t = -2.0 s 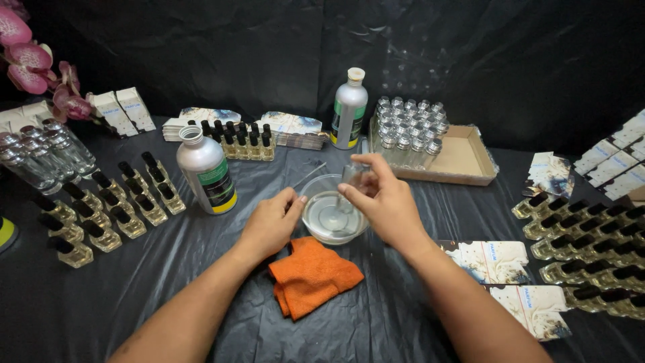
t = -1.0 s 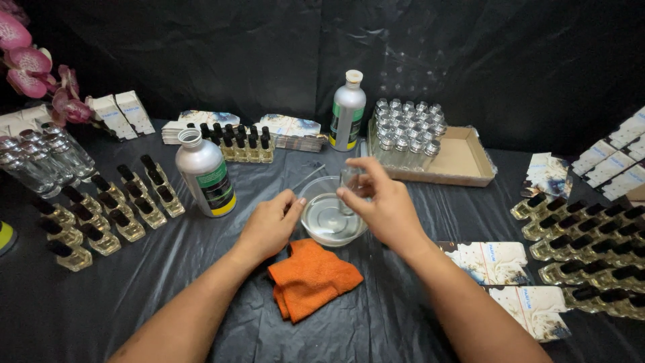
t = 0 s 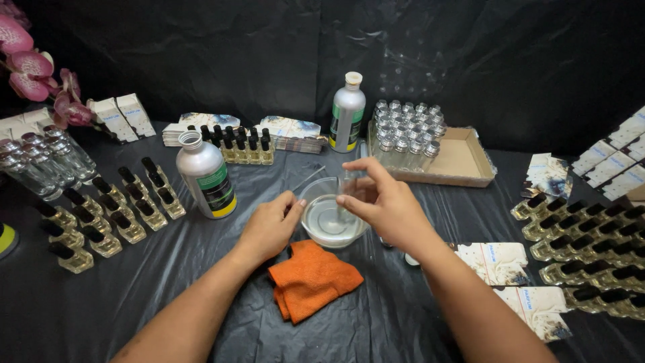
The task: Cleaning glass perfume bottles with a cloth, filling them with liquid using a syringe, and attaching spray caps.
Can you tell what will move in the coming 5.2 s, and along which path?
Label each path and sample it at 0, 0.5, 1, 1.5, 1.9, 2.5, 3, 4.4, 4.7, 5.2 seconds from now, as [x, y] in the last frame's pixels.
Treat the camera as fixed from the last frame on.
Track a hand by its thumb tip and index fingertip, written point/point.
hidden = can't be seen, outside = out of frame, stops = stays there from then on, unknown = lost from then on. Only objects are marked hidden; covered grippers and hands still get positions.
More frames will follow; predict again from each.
clear glass perfume bottle: [347, 193] [343, 193] [354, 188] [357, 186] [341, 192] [359, 181] [358, 186] [349, 201] [347, 199] [347, 196]
right hand: [339, 203]/[340, 169] [337, 197]/[343, 164] [347, 196]/[347, 165] [349, 194]/[351, 163] [336, 195]/[341, 163] [349, 186]/[359, 155] [352, 194]/[356, 163] [341, 213]/[343, 175] [339, 209]/[341, 167] [339, 207]/[340, 163]

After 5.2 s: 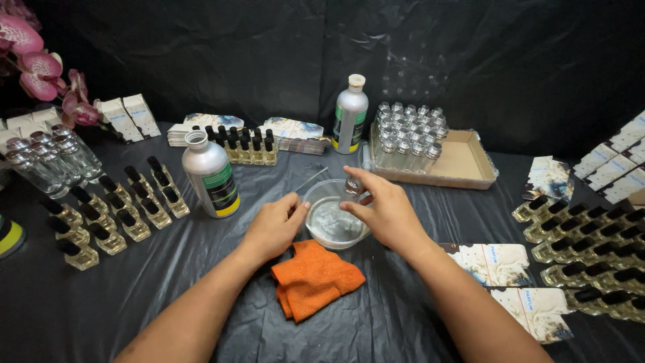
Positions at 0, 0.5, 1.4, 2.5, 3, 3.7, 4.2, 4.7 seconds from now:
clear glass perfume bottle: [351, 197] [351, 195] [349, 193] [351, 191] [354, 186] [368, 173] [377, 170] [351, 190]
left hand: [304, 203]/[299, 221] [304, 203]/[299, 219] [304, 202]/[299, 220] [305, 203]/[300, 221] [304, 202]/[300, 222] [304, 203]/[299, 219] [304, 204]/[300, 220] [309, 194]/[294, 204]
right hand: [342, 207]/[344, 164] [343, 207]/[348, 169] [340, 203]/[348, 170] [341, 199]/[350, 166] [342, 194]/[353, 161] [354, 182]/[375, 150] [365, 177]/[388, 146] [338, 197]/[353, 161]

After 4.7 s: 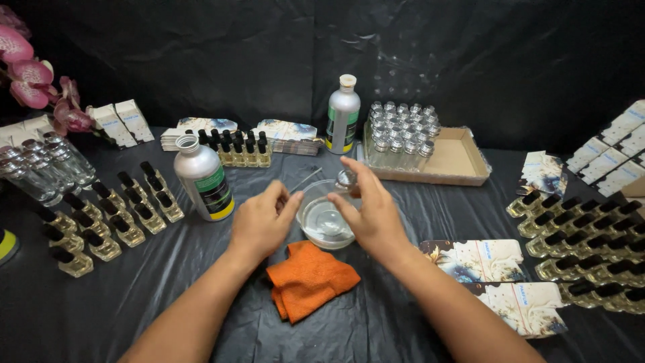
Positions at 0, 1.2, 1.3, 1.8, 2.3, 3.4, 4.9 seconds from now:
clear glass perfume bottle: [343, 191] [301, 182] [297, 176] [313, 186] [290, 190] [312, 214] [304, 209]
orange cloth: [310, 279] [295, 287] [295, 287] [297, 286] [306, 255] [337, 213] [333, 213]
left hand: [301, 195]/[287, 206] [307, 180]/[299, 175] [297, 186]/[289, 168] [313, 202]/[305, 176] [286, 179]/[284, 179] [330, 213]/[321, 212] [323, 214]/[315, 196]
right hand: [330, 198]/[343, 161] [319, 286]/[309, 274] [319, 287]/[308, 275] [321, 285]/[306, 272] [320, 258]/[322, 248] [355, 176]/[331, 195] [351, 179]/[333, 196]

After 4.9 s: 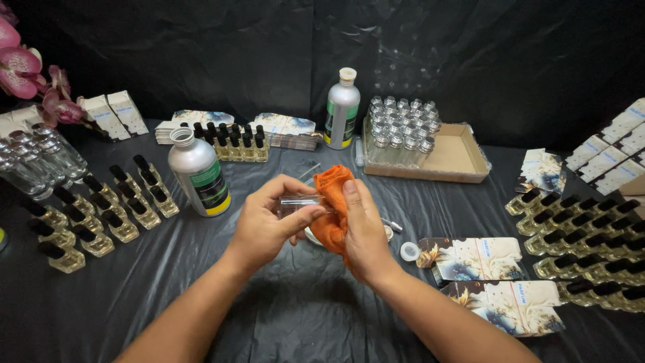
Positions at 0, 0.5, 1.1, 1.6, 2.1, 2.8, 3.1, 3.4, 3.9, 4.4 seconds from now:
orange cloth: [333, 209] [336, 204] [317, 215] [330, 209] [331, 206] [332, 216] [329, 203] [329, 206] [335, 209] [325, 205]
left hand: [322, 210]/[315, 192] [325, 215]/[321, 191] [289, 169]/[304, 202] [310, 184]/[311, 214] [308, 186]/[309, 211] [309, 190]/[307, 203] [297, 174]/[307, 212] [307, 181]/[298, 221] [315, 191]/[303, 216] [305, 178]/[292, 223]
right hand: [352, 174]/[333, 191] [359, 177]/[340, 189] [302, 225]/[303, 191] [310, 208]/[321, 202] [312, 199]/[327, 201] [320, 188]/[313, 193] [306, 222]/[329, 195] [303, 225]/[322, 199] [326, 191]/[324, 194] [304, 224]/[325, 197]

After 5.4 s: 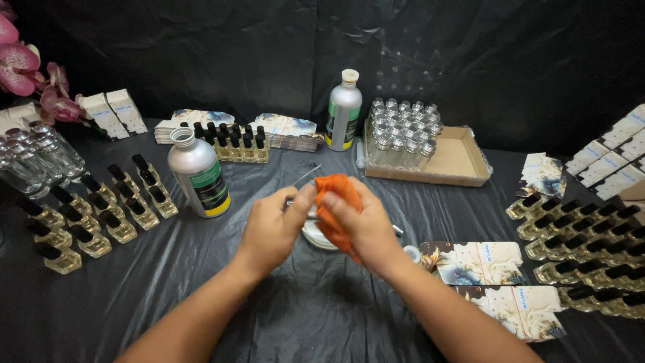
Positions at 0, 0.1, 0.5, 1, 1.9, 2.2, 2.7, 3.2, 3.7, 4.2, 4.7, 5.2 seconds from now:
clear glass perfume bottle: [307, 207] [304, 208] [304, 209] [306, 206] [303, 215] [293, 186] [293, 193] [297, 202] [299, 206] [300, 210] stops
orange cloth: [338, 211] [329, 207] [328, 208] [330, 211] [340, 196] [345, 190] [322, 203] [322, 212] [325, 211] stops
left hand: [313, 186]/[303, 214] [307, 185]/[302, 227] [306, 183]/[299, 229] [307, 189]/[299, 223] [322, 227]/[317, 203] [304, 192]/[301, 170] [310, 202]/[292, 179] [303, 195]/[299, 198] [312, 184]/[301, 236] [307, 185]/[297, 234] [304, 188]/[293, 223] [312, 201]/[296, 215]
right hand: [318, 193]/[320, 193] [309, 222]/[328, 200] [308, 223]/[327, 207] [314, 207]/[326, 205] [331, 191]/[337, 182] [354, 173]/[346, 173] [313, 213]/[317, 178] [305, 230]/[311, 192] [302, 234]/[320, 197] [301, 226]/[316, 200] [303, 223]/[314, 202] [321, 198]/[313, 201]

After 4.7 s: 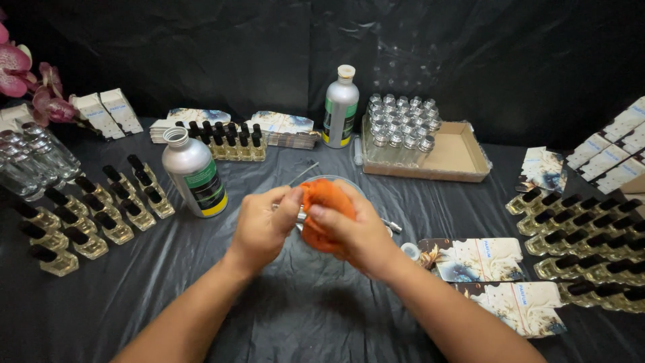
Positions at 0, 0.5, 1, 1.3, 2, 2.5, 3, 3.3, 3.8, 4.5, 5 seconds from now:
clear glass perfume bottle: [298, 213] [296, 211] [292, 202] [296, 206] [295, 201] [297, 202] [299, 205] [295, 204] [298, 206] [317, 221] [325, 221]
orange cloth: [326, 211] [325, 213] [325, 205] [322, 209] [326, 207] [331, 203] [334, 209] [326, 209] [329, 210] [333, 207] [343, 202]
left hand: [301, 187]/[291, 222] [309, 200]/[294, 214] [298, 195]/[297, 215] [296, 181]/[298, 226] [298, 187]/[300, 217] [302, 185]/[301, 219] [311, 204]/[300, 214] [302, 189]/[300, 221] [309, 198]/[299, 224] [334, 228]/[324, 212] [349, 230]/[323, 217]
right hand: [300, 222]/[311, 200] [317, 197]/[310, 200] [305, 229]/[315, 194] [303, 227]/[317, 197] [302, 220]/[314, 192] [315, 210]/[321, 196] [326, 194]/[321, 192] [300, 213]/[314, 197] [314, 199]/[318, 195] [338, 180]/[327, 199] [358, 183]/[343, 189]

